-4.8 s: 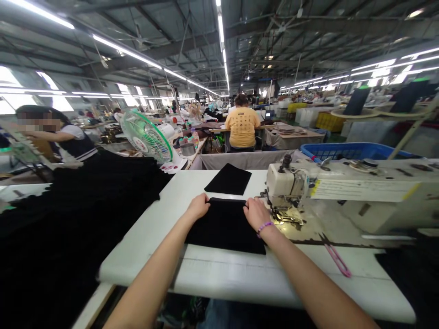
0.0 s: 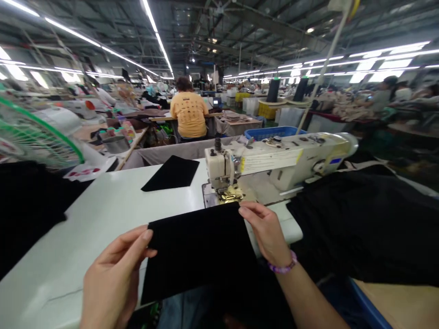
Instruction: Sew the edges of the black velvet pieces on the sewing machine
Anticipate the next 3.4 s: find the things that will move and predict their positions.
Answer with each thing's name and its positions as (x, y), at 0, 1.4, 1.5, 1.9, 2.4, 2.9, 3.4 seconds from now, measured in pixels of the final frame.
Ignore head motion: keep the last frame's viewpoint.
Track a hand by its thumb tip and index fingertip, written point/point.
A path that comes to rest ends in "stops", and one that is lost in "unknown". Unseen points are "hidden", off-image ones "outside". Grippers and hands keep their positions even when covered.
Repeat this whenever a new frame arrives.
black velvet piece: (200, 254) (196, 263) (190, 268) (198, 257) (201, 245) (202, 240) (200, 233)
left hand: (156, 232)/(147, 230) (159, 237)/(147, 238) (163, 228)/(154, 227) (215, 204)/(215, 205) (216, 198)/(215, 194) (216, 194)/(215, 191) (224, 260)/(236, 250)
right hand: (241, 210)/(241, 206) (241, 223)/(240, 222) (243, 236)/(243, 234) (245, 271)/(238, 278) (245, 258)/(237, 263) (245, 256)/(236, 258) (246, 255)/(232, 251)

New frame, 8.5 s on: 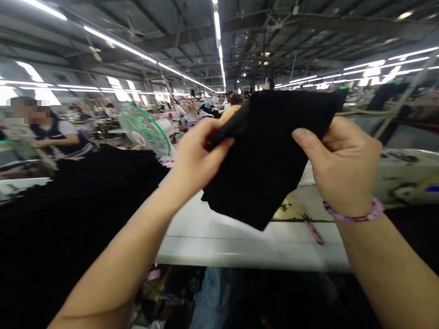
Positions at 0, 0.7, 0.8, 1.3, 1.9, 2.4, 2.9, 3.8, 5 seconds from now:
black velvet piece: (264, 154) (259, 241) (254, 240) (254, 236) (258, 238) (256, 239) (256, 240) (242, 232) (248, 229)
left hand: (234, 148)/(233, 140) (221, 248)/(228, 237) (233, 219)/(230, 220) (238, 208)/(233, 208) (232, 209)/(233, 205) (232, 210)/(227, 208) (232, 207)/(224, 208) (243, 196)/(233, 195) (265, 206)/(264, 197)
right hand: (297, 137)/(297, 128) (294, 240)/(293, 248) (286, 225)/(289, 233) (280, 221)/(283, 223) (295, 218)/(293, 218) (297, 224)/(298, 224) (294, 222)/(295, 222) (283, 253)/(280, 247) (289, 257)/(279, 254)

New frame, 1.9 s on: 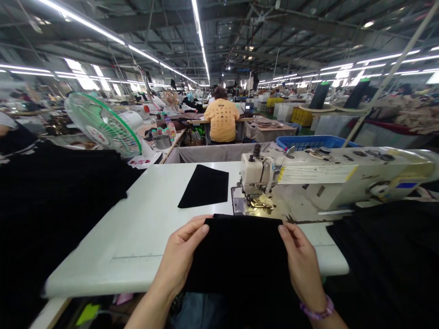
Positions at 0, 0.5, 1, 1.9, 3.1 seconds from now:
black velvet piece: (240, 256) (238, 258) (238, 260) (222, 250) (230, 242)
left hand: (210, 225)/(212, 217) (209, 226)/(205, 222) (209, 222)/(201, 221) (225, 204)/(213, 203) (249, 213)/(248, 202)
right hand: (281, 227)/(278, 225) (283, 235)/(283, 232) (280, 234)/(281, 231) (268, 269)/(265, 263) (274, 272)/(264, 270)

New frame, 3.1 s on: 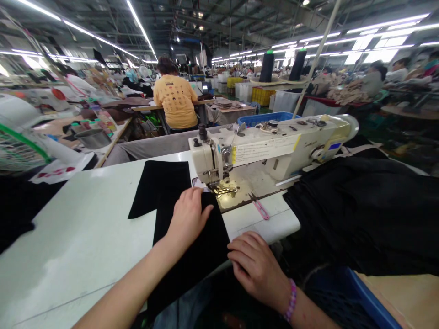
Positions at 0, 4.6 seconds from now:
black velvet piece: (189, 247) (143, 191)
left hand: (210, 206)/(207, 195) (153, 268)/(155, 273)
right hand: (238, 260)/(228, 262) (231, 239)/(234, 250)

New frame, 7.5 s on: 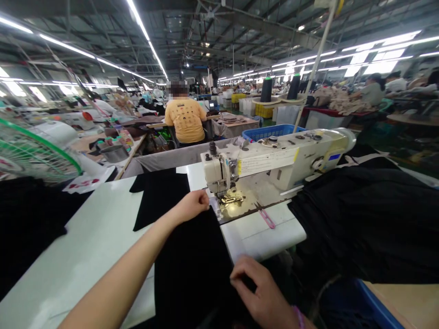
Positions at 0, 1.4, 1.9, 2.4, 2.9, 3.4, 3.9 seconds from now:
black velvet piece: (192, 267) (203, 256) (204, 255) (203, 254) (203, 253) (203, 248) (205, 245)
left hand: (208, 208)/(205, 205) (215, 204)/(215, 206) (214, 205)/(215, 208) (213, 205)/(213, 207) (212, 204)/(210, 207) (215, 200)/(212, 203) (214, 206)/(212, 203)
right hand: (238, 280)/(234, 281) (248, 265)/(240, 268) (249, 265)/(241, 267) (249, 265)/(241, 267) (249, 264)/(241, 267) (248, 258)/(240, 261) (248, 260)/(237, 260)

